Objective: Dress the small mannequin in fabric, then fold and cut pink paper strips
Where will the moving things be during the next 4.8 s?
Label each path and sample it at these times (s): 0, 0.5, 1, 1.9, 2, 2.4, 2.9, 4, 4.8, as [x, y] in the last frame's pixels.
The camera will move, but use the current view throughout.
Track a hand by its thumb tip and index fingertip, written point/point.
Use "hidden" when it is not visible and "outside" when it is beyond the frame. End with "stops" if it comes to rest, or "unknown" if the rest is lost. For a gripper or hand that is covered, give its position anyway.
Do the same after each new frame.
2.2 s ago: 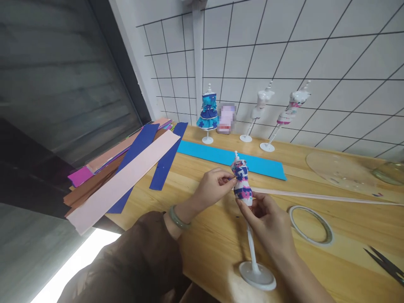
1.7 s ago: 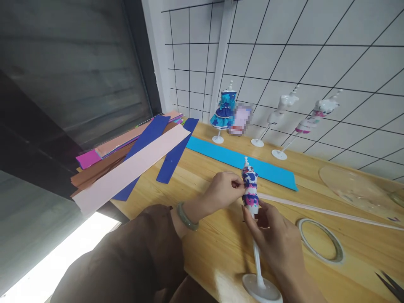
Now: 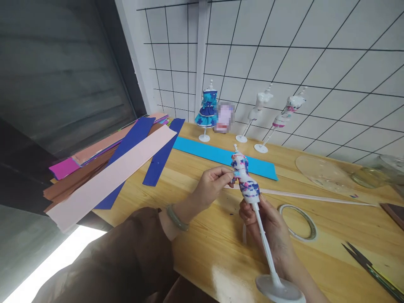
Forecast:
small white mannequin with blue and purple scraps: [251, 194] [261, 193] [271, 191] [276, 210] [276, 208] [287, 203] [310, 218] [270, 207] [275, 200]
small blue and purple fabric strip: [233, 180] [238, 177] [253, 170] [283, 192] [284, 192] [286, 196] [275, 177] [261, 186] [234, 173]
left hand: [235, 175]/[236, 180] [237, 177]/[236, 180] [235, 164]/[246, 174] [298, 193]/[277, 203] [297, 192]/[276, 200] [294, 177]/[277, 186] [256, 161]/[261, 175] [263, 189]/[264, 191] [230, 164]/[234, 168]
right hand: [258, 196]/[251, 199] [266, 198]/[257, 196] [275, 197]/[269, 194] [293, 203]/[269, 199] [292, 199]/[268, 198] [292, 190]/[280, 199] [303, 202]/[310, 220] [269, 198]/[269, 215] [267, 201]/[267, 198]

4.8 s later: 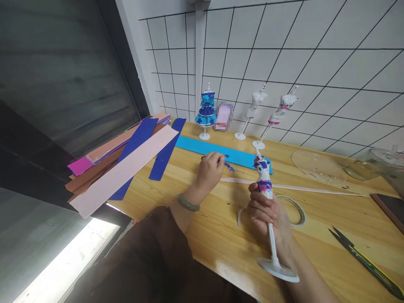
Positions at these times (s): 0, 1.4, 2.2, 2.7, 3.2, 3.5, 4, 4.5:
small white mannequin with blue and purple scraps: [265, 189] [250, 192] [246, 194] [256, 191] [259, 186] [262, 185] [262, 185] [267, 186]
small blue and purple fabric strip: [229, 166] [240, 181] [235, 178] [236, 177] [233, 169] [238, 173] [244, 186] [249, 191]
left hand: [225, 158]/[229, 162] [235, 171]/[236, 174] [238, 179]/[235, 181] [233, 172]/[234, 172] [230, 161]/[227, 160] [234, 167]/[231, 154] [254, 185]/[251, 166] [259, 198]/[259, 176]
right hand: [259, 190]/[258, 187] [251, 186]/[247, 193] [249, 185]/[242, 197] [251, 189]/[250, 193] [268, 180]/[253, 181] [286, 182]/[259, 182] [252, 188]/[258, 190] [255, 188]/[262, 190]

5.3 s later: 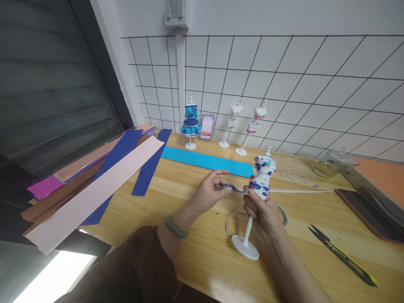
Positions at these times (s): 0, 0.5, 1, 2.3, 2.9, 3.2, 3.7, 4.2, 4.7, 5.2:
small white mannequin with blue and purple scraps: [259, 189] [251, 194] [250, 195] [251, 192] [252, 192] [251, 191] [252, 192] [250, 193] [250, 192] [247, 192]
small blue and purple fabric strip: [232, 188] [230, 196] [234, 203] [234, 195] [235, 193] [227, 187] [204, 179] [189, 175] stops
left hand: [236, 190]/[230, 175] [239, 199]/[239, 187] [239, 213]/[242, 189] [232, 191]/[236, 182] [236, 194]/[236, 182] [226, 186]/[225, 176] [189, 174]/[195, 174] [188, 173]/[187, 162] [190, 170]/[184, 157] [207, 166]/[203, 162]
right hand: [248, 192]/[249, 186] [237, 196]/[244, 193] [239, 199]/[242, 194] [238, 194]/[242, 191] [238, 192]/[246, 195] [239, 192]/[240, 191] [240, 193]/[243, 191] [239, 194]/[243, 194] [240, 194]/[243, 192] [236, 199]/[238, 190]

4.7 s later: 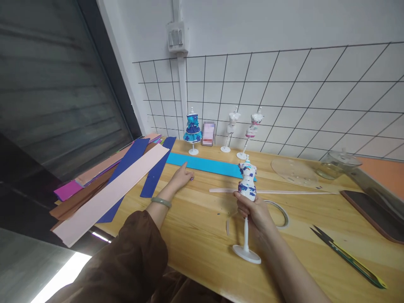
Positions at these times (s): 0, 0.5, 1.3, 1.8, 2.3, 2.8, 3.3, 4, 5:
small white mannequin with blue and purple scraps: [247, 191] [243, 191] [217, 177] [220, 181] [224, 184] stops
yellow and green thread snips: [344, 254] [344, 254] [344, 254] [344, 254] [323, 235] [244, 201] [242, 200] [234, 196] [235, 197]
left hand: [193, 174]/[187, 162] [208, 169]/[204, 166] [221, 178]/[220, 171] [226, 186]/[225, 174] [230, 190]/[227, 179] [231, 192]/[228, 180] [229, 192]/[229, 180] [227, 192]/[229, 181] [232, 200]/[233, 190]
right hand: [237, 193]/[241, 192] [233, 197]/[236, 190] [233, 194]/[246, 178] unknown

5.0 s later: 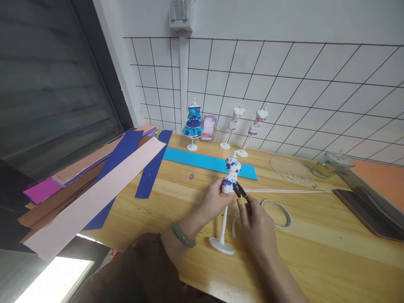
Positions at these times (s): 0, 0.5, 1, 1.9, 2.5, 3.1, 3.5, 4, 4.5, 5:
small white mannequin with blue and purple scraps: [229, 186] [227, 181] [231, 184] [242, 186] [246, 184] stops
yellow and green thread snips: [244, 199] [301, 217] [312, 226] [331, 241] stops
left hand: [240, 202]/[240, 191] [235, 187]/[232, 176] [239, 191]/[236, 179] [236, 188]/[239, 185] [237, 183]/[243, 179] [237, 183]/[243, 179] [235, 183]/[242, 179] stops
right hand: [239, 200]/[241, 194] [292, 225]/[294, 220] unknown

